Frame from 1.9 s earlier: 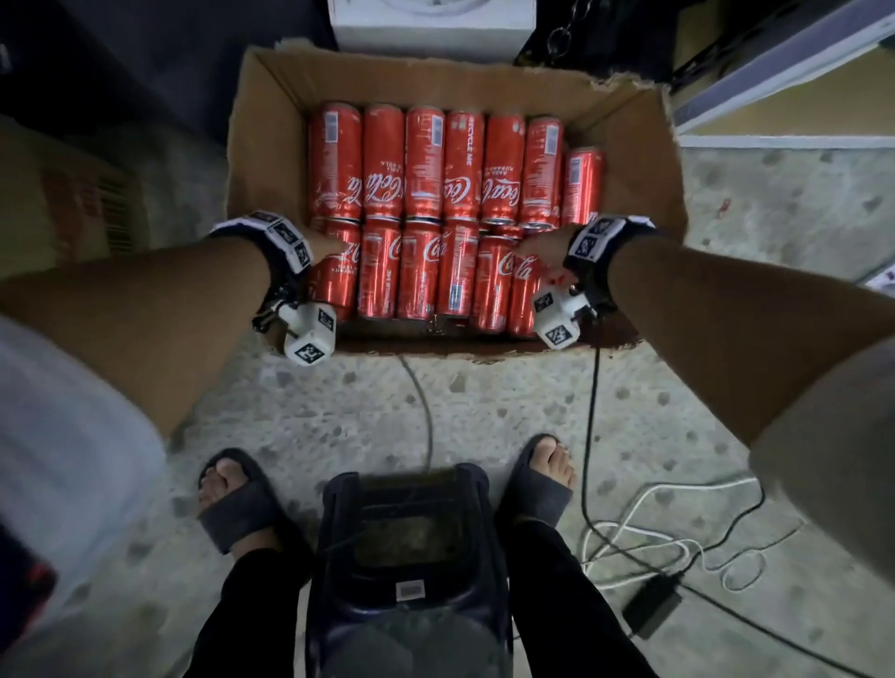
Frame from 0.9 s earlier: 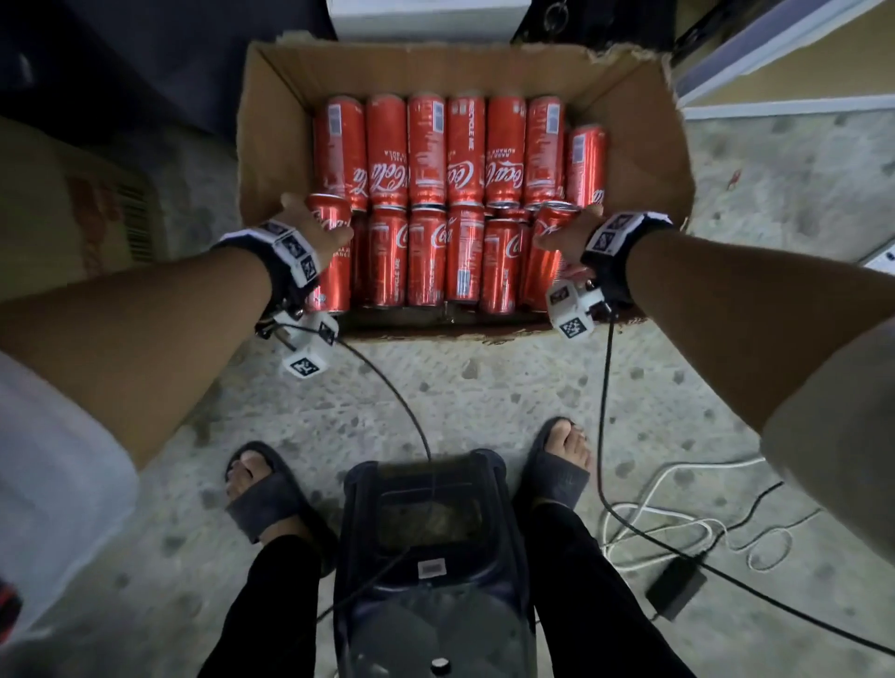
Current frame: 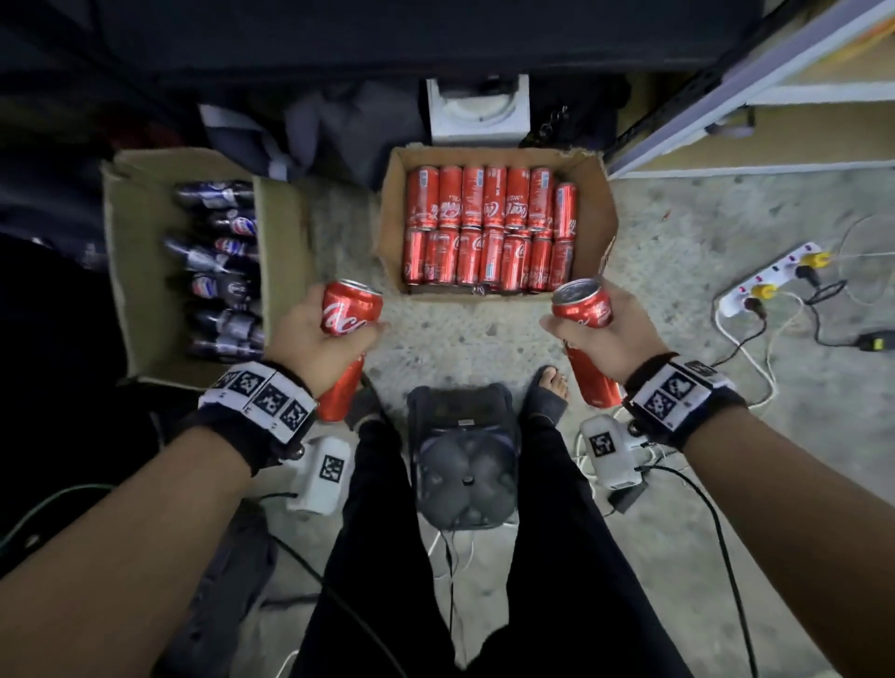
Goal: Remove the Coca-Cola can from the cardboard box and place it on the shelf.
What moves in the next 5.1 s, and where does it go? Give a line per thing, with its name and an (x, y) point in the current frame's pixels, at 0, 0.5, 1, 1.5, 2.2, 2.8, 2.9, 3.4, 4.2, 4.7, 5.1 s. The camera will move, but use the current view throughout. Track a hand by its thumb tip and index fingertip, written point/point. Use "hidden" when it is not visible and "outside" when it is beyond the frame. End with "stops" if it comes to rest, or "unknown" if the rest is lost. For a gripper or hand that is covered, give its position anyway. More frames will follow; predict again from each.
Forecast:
red Coca-Cola can: (344, 347) outside hidden hidden hidden hidden hidden hidden hidden hidden hidden
red Coca-Cola can: (589, 344) (745, 291) hidden hidden hidden hidden hidden hidden hidden hidden hidden
right hand: (540, 320)/(555, 298) (562, 242)/(639, 144) unknown

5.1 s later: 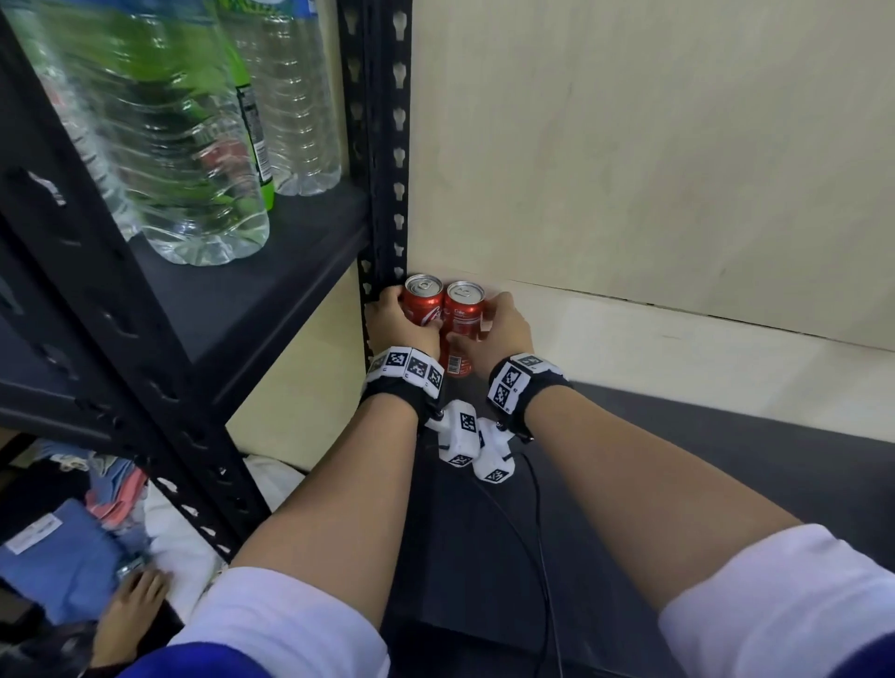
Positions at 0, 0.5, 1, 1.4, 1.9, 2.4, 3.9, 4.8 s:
red Coca-Cola can: (422, 313) (421, 314) (423, 305) (426, 317) (430, 331) stops
left hand: (440, 323)/(409, 292) (422, 327)/(402, 301) (444, 327)/(403, 296) (479, 319)/(443, 247) (624, 448)/(552, 390) outside/(787, 629) outside outside
right hand: (452, 337)/(483, 309) (453, 341)/(478, 305) (459, 336)/(478, 302) (526, 334)/(554, 298) (707, 491)/(728, 411) outside outside outside

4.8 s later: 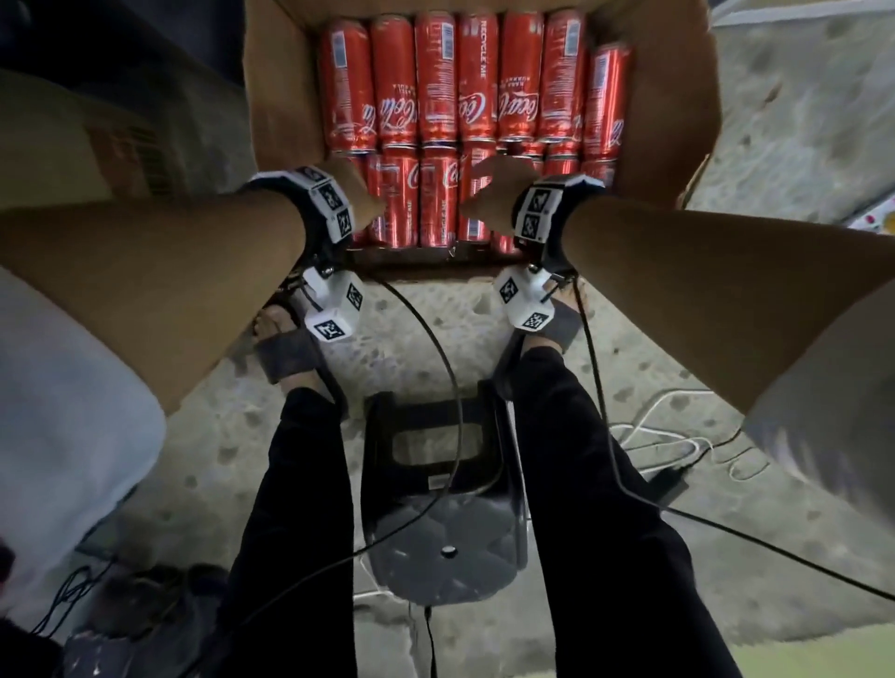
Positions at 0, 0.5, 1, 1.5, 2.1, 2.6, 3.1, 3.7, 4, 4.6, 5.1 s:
red Coca-Cola can: (400, 199) (400, 199) (398, 202) (381, 213) (288, 200) hidden hidden hidden hidden hidden hidden
red Coca-Cola can: (439, 199) (439, 199) (431, 203) (426, 214) (461, 175) hidden hidden hidden hidden hidden hidden
left hand: (382, 201)/(364, 210) (401, 182)/(382, 188) (408, 191)/(377, 190) (413, 208)/(383, 180) (322, 189)/(297, 157) unknown
right hand: (458, 210)/(470, 181) (438, 185)/(454, 152) (418, 187)/(465, 141) (420, 195)/(442, 168) (438, 158)/(459, 131) (603, 379)/(633, 179) unknown

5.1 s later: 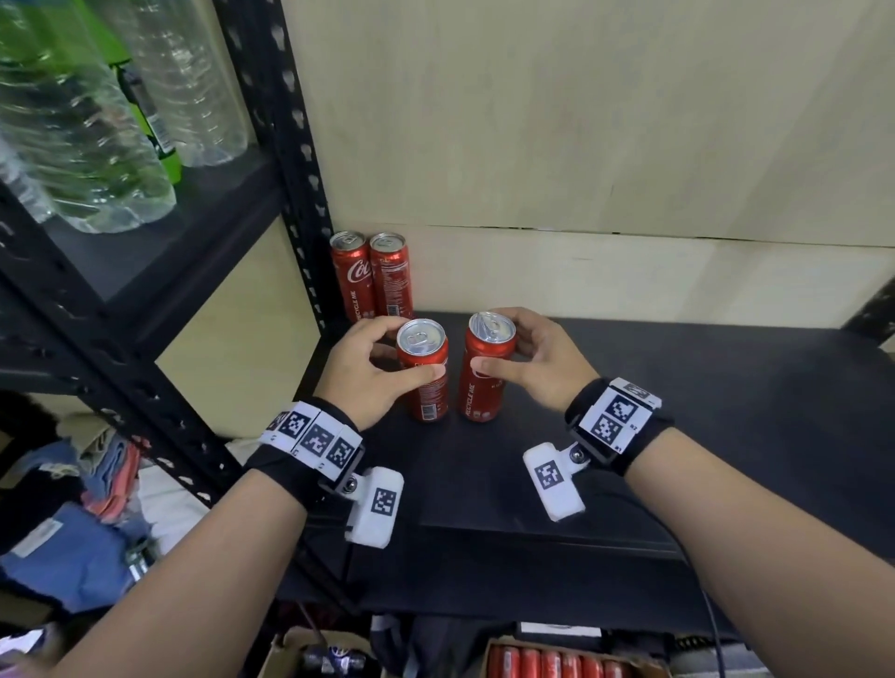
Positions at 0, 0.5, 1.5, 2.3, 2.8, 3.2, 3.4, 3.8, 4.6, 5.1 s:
red Coca-Cola can: (424, 370) (432, 369) (432, 286) (436, 278) (432, 277) (431, 276) (431, 276) (431, 276) hidden hidden
red Coca-Cola can: (487, 366) (481, 366) (471, 283) (468, 280) (468, 281) (464, 288) (464, 288) (464, 288) (464, 288) hidden
left hand: (440, 369)/(421, 325) (447, 375)/(422, 327) (445, 288)/(420, 253) (426, 278)/(420, 236) (429, 283)/(414, 236) (445, 284)/(416, 241) (474, 318)/(439, 268) (590, 421)/(537, 350) outside outside
right hand: (477, 367)/(484, 323) (468, 368)/(481, 312) (457, 278)/(480, 247) (458, 276)/(480, 245) (456, 280)/(484, 248) (492, 294)/(519, 254) (538, 317)/(563, 271) (696, 446)/(714, 383) outside outside

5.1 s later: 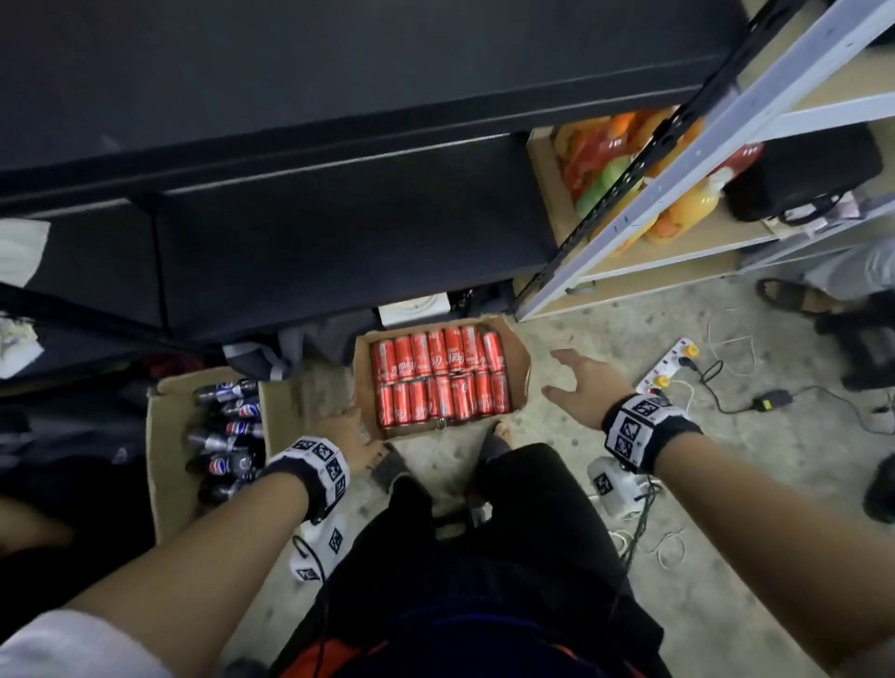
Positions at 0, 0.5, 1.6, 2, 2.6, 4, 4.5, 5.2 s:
red Coca-Cola can: (445, 397) (445, 397) (445, 397) (445, 397) (444, 409) (433, 359) (487, 206) outside
red Coca-Cola can: (461, 398) (461, 398) (461, 398) (461, 398) (466, 409) (523, 350) (604, 183) outside
left hand: (378, 438)/(362, 409) (403, 445)/(378, 437) (434, 397)/(421, 401) (443, 382)/(432, 390) (452, 384)/(444, 379) (497, 345)/(472, 321) (710, 136)/(614, 117) unknown
right hand: (542, 387)/(554, 353) (530, 416)/(544, 400) (473, 393)/(484, 394) unknown

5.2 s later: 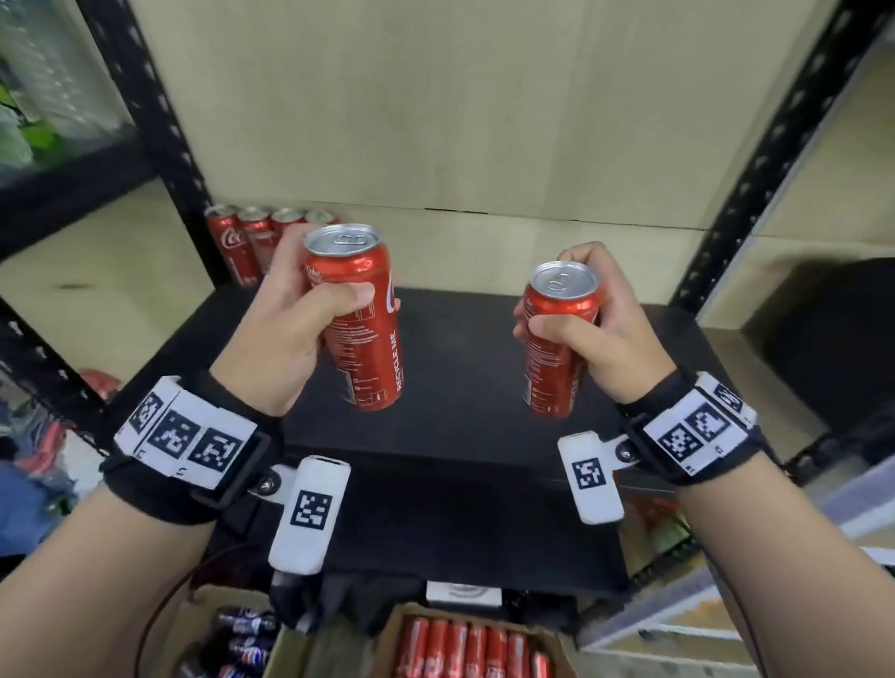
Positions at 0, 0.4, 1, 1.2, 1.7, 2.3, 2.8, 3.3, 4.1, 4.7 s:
red Coca-Cola can: (358, 317) (236, 296) (287, 336) (292, 341) (295, 346) (308, 330) (338, 281) (342, 253) stops
red Coca-Cola can: (558, 338) (373, 314) (340, 348) (344, 350) (337, 346) (346, 332) (375, 288) (374, 257) (374, 249) (371, 247)
left hand: (368, 292)/(362, 242) (268, 291)/(274, 250) (311, 340)/(312, 302) (313, 351)/(317, 310) (317, 358)/(329, 314) (318, 342)/(343, 303) (348, 284)/(357, 251) (348, 251)/(348, 231) (350, 236)/(356, 216) (347, 231)/(354, 216)
right hand: (533, 320)/(559, 284) (380, 298)/(411, 275) (346, 352)/(366, 313) (353, 355)/(372, 318) (343, 355)/(360, 308) (355, 347)/(357, 307) (381, 296)/(386, 257) (379, 266)/(386, 228) (376, 251)/(391, 211) (384, 247)/(386, 220)

